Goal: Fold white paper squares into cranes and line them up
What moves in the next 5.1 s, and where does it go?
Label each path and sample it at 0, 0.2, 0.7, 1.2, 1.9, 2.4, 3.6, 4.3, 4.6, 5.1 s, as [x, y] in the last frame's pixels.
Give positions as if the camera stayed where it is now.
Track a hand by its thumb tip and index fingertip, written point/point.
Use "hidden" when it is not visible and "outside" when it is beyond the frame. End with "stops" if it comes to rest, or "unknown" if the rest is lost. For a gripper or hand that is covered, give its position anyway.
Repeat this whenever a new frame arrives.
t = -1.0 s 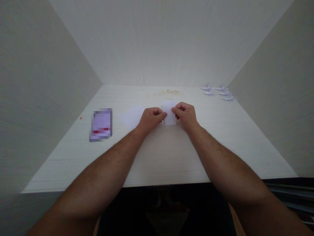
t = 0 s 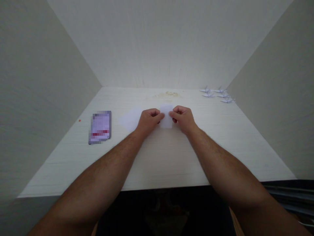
folded white paper: [166, 117] [164, 121] [168, 116] [173, 109] [169, 118] [169, 121] [166, 124] [171, 113] [166, 113] [168, 119]
left hand: [165, 114]/[160, 120] [161, 110]/[159, 115] [164, 113]/[162, 118] [166, 117]/[164, 121] [164, 116]/[163, 119] [166, 116]/[164, 119] [166, 116]/[164, 119] [159, 110]/[158, 114] [160, 109]/[157, 113] [164, 113]/[164, 111]
right hand: [169, 113]/[173, 116] [166, 117]/[171, 120] [171, 111]/[175, 115] [175, 106]/[179, 111] [169, 112]/[171, 111] [167, 115]/[168, 116] [167, 115]/[169, 117] [177, 106]/[180, 108] [175, 107]/[174, 111] [176, 119]/[170, 112]

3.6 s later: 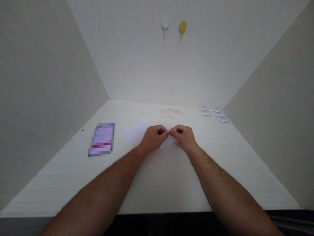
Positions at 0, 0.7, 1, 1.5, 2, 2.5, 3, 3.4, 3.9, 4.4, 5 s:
folded white paper: [168, 140] [174, 130] [169, 129] [171, 135] [169, 140] [166, 138] [167, 138] [169, 136] [171, 138] stops
left hand: [169, 132]/[167, 135] [163, 126]/[162, 130] [164, 126]/[161, 128] [168, 129]/[167, 127] [168, 129]/[167, 127] [167, 129]/[165, 129] [168, 129]/[166, 130] [168, 131]/[168, 130] [171, 133]/[169, 133] stops
right hand: [170, 131]/[172, 134] [180, 123]/[182, 126] [178, 124]/[177, 128] [179, 136]/[174, 129] [172, 143]/[171, 142] [170, 143]/[167, 141] [170, 137]/[173, 140] [171, 133]/[174, 133] stops

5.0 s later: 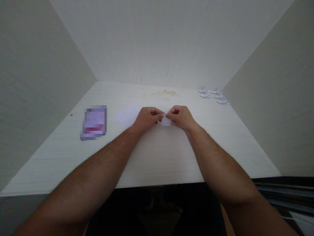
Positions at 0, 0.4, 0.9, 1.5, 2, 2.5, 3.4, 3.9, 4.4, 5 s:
folded white paper: [166, 121] [166, 120] [162, 118] [164, 116] [162, 114] [163, 113] [161, 114] [162, 112] [166, 116] [163, 118]
left hand: [165, 116]/[164, 116] [164, 116]/[164, 116] [159, 111]/[160, 113] [160, 109]/[160, 111] [158, 108]/[159, 111] [158, 108]/[158, 109] [156, 108]/[156, 109] [156, 109]/[156, 110] [161, 113]/[161, 114] [162, 113]/[160, 114]
right hand: [166, 115]/[170, 116] [166, 115]/[170, 116] [163, 114]/[167, 116] [162, 111]/[166, 115] [164, 110]/[166, 112] [166, 108]/[167, 113] [164, 114]/[166, 119] [169, 109]/[169, 113] [170, 109]/[172, 113] [167, 110]/[170, 116]

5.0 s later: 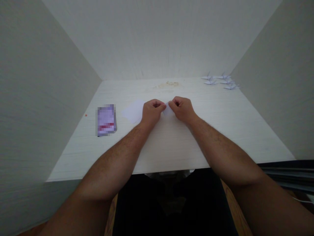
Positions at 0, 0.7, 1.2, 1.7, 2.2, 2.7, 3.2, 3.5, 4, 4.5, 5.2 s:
folded white paper: [167, 110] [165, 105] [165, 112] [167, 105] [170, 110] [170, 104] [167, 101] [167, 106] [167, 111] [168, 111] [171, 112]
right hand: [170, 102]/[174, 108] [169, 101]/[174, 105] [168, 108]/[170, 110] [172, 103]/[175, 105] [172, 102]/[175, 106] [173, 97]/[178, 105] [171, 99]/[177, 108] [170, 104]/[173, 108] [169, 107]/[172, 110] [171, 105]/[175, 109] [174, 103]/[176, 106]

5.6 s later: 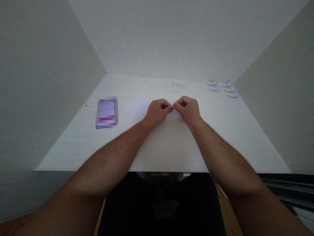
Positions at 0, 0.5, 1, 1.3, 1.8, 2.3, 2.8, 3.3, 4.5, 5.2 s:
folded white paper: [175, 113] [173, 112] [170, 102] [169, 103] [170, 100] [170, 100] [168, 103] [172, 109] [172, 112] [172, 112]
left hand: [172, 107]/[170, 110] [170, 106]/[168, 109] [165, 101]/[163, 104] [167, 99]/[165, 102] [167, 100]/[168, 102] [167, 99]/[168, 101] [168, 104]/[169, 100] [168, 106]/[170, 105] [169, 108]/[167, 110] [169, 108]/[167, 110]
right hand: [176, 104]/[178, 107] [174, 103]/[178, 109] [177, 99]/[181, 105] [175, 103]/[174, 101] [169, 107]/[172, 99] [169, 108]/[172, 100] [171, 104]/[171, 103] [174, 104]/[175, 109] [174, 107]/[175, 111] [174, 107]/[175, 110]

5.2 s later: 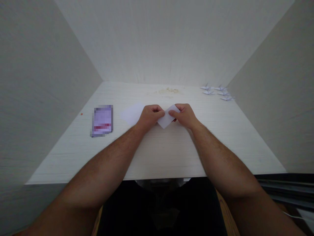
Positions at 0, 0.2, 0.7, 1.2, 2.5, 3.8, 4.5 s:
right hand: [169, 112]/[170, 115] [169, 112]/[170, 116] [169, 112]/[170, 116] [167, 112]/[164, 112] [170, 114]/[166, 113] [168, 114]/[168, 108] [168, 112]/[168, 111]

